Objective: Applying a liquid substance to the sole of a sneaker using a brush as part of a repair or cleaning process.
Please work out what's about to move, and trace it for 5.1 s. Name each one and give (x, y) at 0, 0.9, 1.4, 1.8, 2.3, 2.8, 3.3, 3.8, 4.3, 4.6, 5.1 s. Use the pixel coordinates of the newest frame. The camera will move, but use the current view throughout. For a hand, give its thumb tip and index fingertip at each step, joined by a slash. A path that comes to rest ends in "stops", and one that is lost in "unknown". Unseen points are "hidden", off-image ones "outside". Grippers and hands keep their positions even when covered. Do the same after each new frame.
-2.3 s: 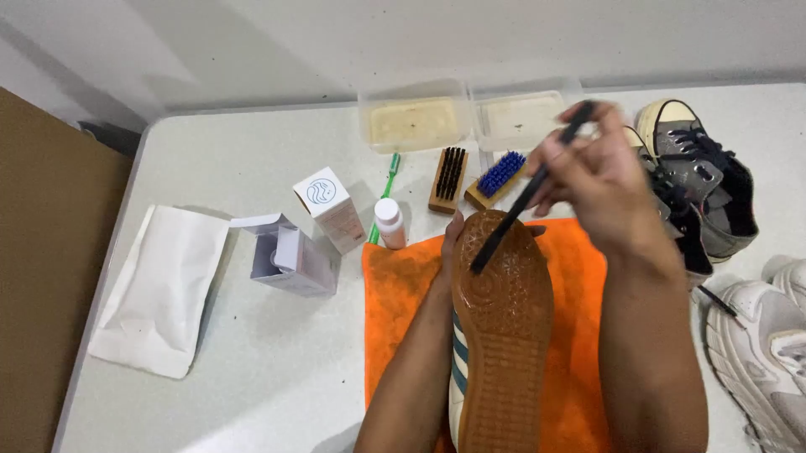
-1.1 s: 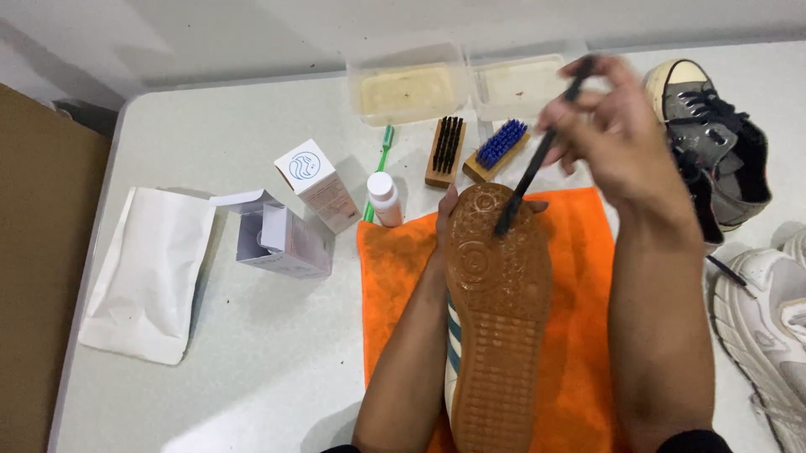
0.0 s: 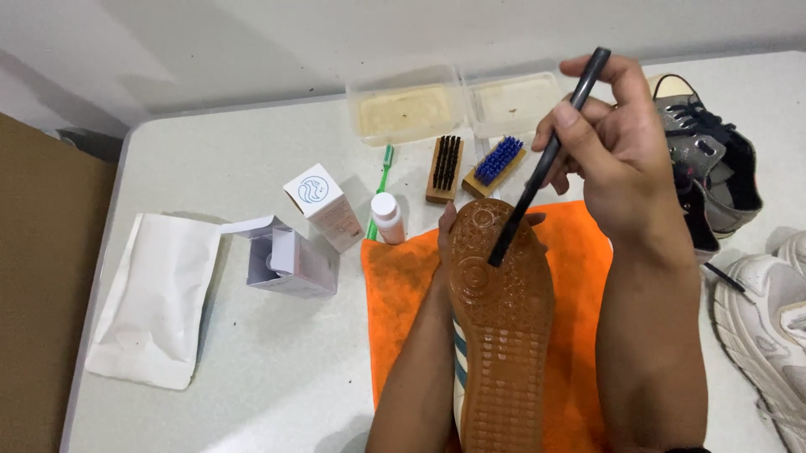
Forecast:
long black-handled detail brush: (549, 156) (570, 127) (552, 149) (547, 145) (537, 153) (582, 136) (565, 142) (555, 143) (565, 138) (567, 140) (557, 152)
left hand: (442, 197)/(531, 209) (411, 223)/(477, 230) (412, 225)/(477, 233) (406, 227)/(473, 234) (415, 227)/(485, 234) (409, 229)/(479, 230) (408, 237)/(479, 237) (405, 237)/(478, 237) (425, 214)/(527, 214) (427, 213)/(533, 214) (421, 213)/(520, 206)
right hand: (560, 108)/(569, 74) (582, 94)/(607, 79) (562, 113)/(591, 92) (562, 106)/(583, 87) (550, 113)/(566, 90) (599, 91)/(618, 75) (581, 97)/(593, 79) (570, 100)/(589, 88) (585, 95)/(605, 83) (584, 99)/(608, 87) (575, 117)/(601, 113)

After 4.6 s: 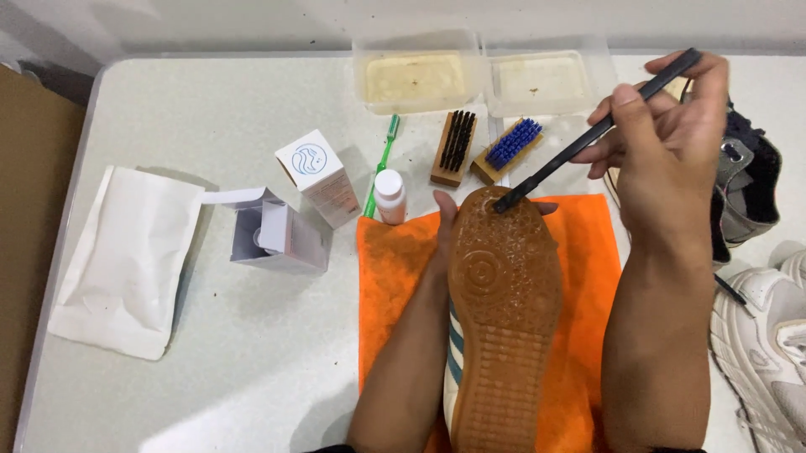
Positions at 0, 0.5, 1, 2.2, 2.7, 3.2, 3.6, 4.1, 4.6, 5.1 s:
long black-handled detail brush: (597, 131) (579, 142) (588, 139) (615, 144) (573, 156) (594, 140) (581, 155) (596, 141) (616, 135) (593, 141)
left hand: (430, 195)/(543, 206) (423, 194)/(530, 197) (432, 196)/(545, 205) (404, 213)/(476, 219) (411, 221)/(479, 228) (411, 224)/(475, 231) (414, 226)/(473, 233) (418, 232)/(473, 239) (425, 230)/(477, 238) (422, 229)/(470, 236)
right hand: (625, 86)/(654, 75) (606, 105)/(636, 104) (615, 98)/(650, 97) (644, 96)/(672, 80) (583, 103)/(585, 77) (614, 87)/(623, 50) (590, 106)/(600, 74) (610, 90)/(620, 52) (636, 80)/(649, 35) (610, 87)/(615, 42)

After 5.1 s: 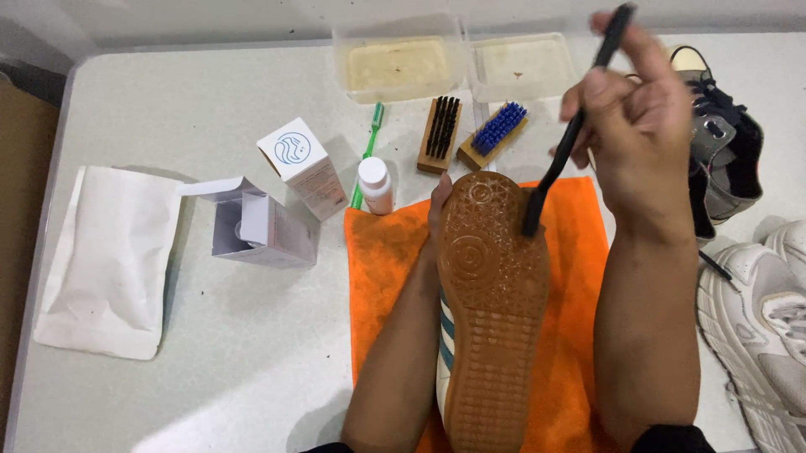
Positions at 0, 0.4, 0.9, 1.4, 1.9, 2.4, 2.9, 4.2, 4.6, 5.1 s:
long black-handled detail brush: (577, 122) (571, 135) (585, 120) (582, 130) (559, 150) (565, 134) (580, 132) (594, 123) (549, 147) (530, 163)
left hand: (411, 220)/(460, 226) (412, 219)/(457, 226) (418, 217)/(459, 224) (418, 218)/(455, 226) (420, 220)/(454, 229) (420, 218)/(450, 230) (421, 218)/(447, 230) (423, 223)/(441, 238) stops
right hand: (591, 65)/(595, 20) (576, 81)/(582, 36) (599, 65)/(608, 23) (592, 77)/(604, 39) (561, 103)/(567, 66) (570, 85)/(583, 53) (585, 88)/(607, 49) (637, 50)/(605, 80) (554, 77)/(540, 105) (518, 97)/(511, 125)

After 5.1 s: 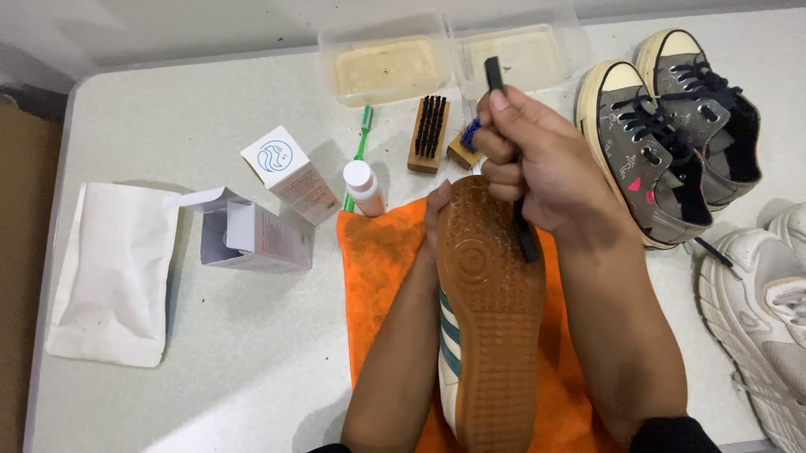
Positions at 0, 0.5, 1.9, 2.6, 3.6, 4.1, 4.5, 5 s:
long black-handled detail brush: (510, 160) (539, 130) (493, 148) (525, 131) (535, 144) (507, 158) (552, 165) (528, 170)
left hand: (422, 223)/(436, 241) (465, 185)/(479, 211) (455, 178)/(499, 172) (444, 182)/(515, 186) (446, 180)/(511, 173) (441, 182)/(515, 174) (442, 183)/(507, 183) (442, 178)/(496, 189)
right hand: (494, 95)/(488, 123) (563, 56)/(537, 80) (519, 72)/(502, 111) (534, 77)/(537, 82) (541, 91)/(559, 81) (509, 107)/(529, 102) (538, 116)/(563, 104) (522, 125)/(539, 111)

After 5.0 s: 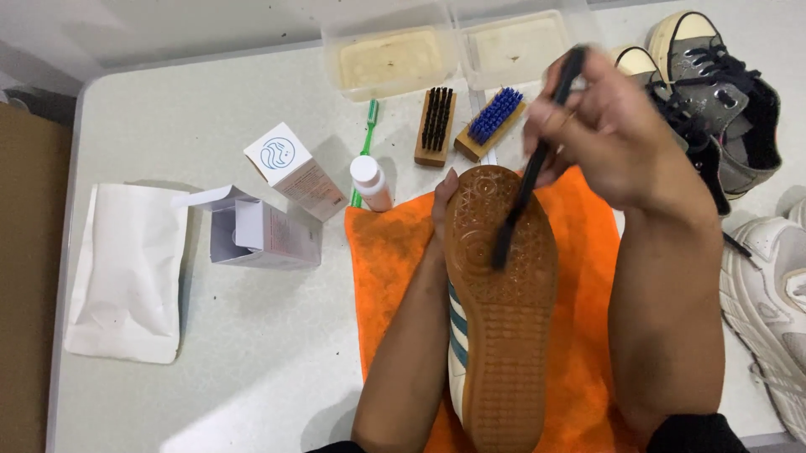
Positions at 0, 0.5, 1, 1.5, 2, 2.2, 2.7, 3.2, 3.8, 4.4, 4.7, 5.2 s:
long black-handled detail brush: (538, 157) (516, 167) (541, 138) (549, 139) (521, 174) (541, 128) (530, 160) (533, 120) (547, 137) (582, 151) (628, 111) (553, 154)
left hand: (450, 169)/(505, 178) (454, 175)/(528, 165) (460, 173)/(506, 182) (458, 166)/(511, 166) (455, 163)/(503, 146) (440, 159)/(494, 139) (452, 156)/(519, 151) (454, 153)/(524, 167) (453, 155)/(533, 167) (453, 157)/(537, 170) (452, 157)/(535, 176) (455, 159)/(525, 149)
right hand: (531, 111)/(549, 96) (509, 119)/(521, 106) (545, 81)/(560, 77) (547, 79)/(562, 73) (512, 125)/(509, 110) (551, 61)/(564, 63) (526, 104)/(539, 92) (543, 54)/(545, 30) (560, 90)/(545, 82) (602, 102)/(585, 102) (673, 96)/(654, 64) (541, 133)/(563, 60)

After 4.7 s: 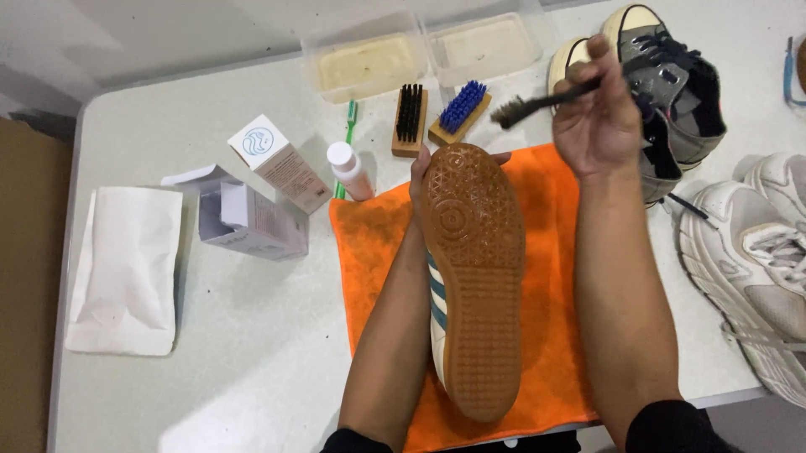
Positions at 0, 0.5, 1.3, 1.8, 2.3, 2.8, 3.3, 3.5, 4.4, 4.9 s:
long black-handled detail brush: (577, 91) (503, 125) (485, 120) (486, 137) (484, 127) (461, 157) (463, 160) (474, 161) (443, 145) (428, 149)
left hand: (423, 146)/(503, 159) (426, 146)/(491, 135) (425, 147)/(480, 129) (423, 148)/(480, 130) (436, 142)/(488, 125) (457, 154)/(480, 132) (462, 165)/(472, 165) (481, 153)/(487, 154) (468, 148)/(460, 126) (444, 138)/(446, 134)
right hand: (613, 72)/(595, 46) (489, 106)/(503, 41) (467, 108)/(496, 25) (473, 121)/(494, 16) (475, 102)/(501, 9) (441, 135)/(471, 80) (532, 90)/(448, 133) (532, 97)/(463, 142) (477, 144)/(447, 134) (487, 145)/(457, 131)

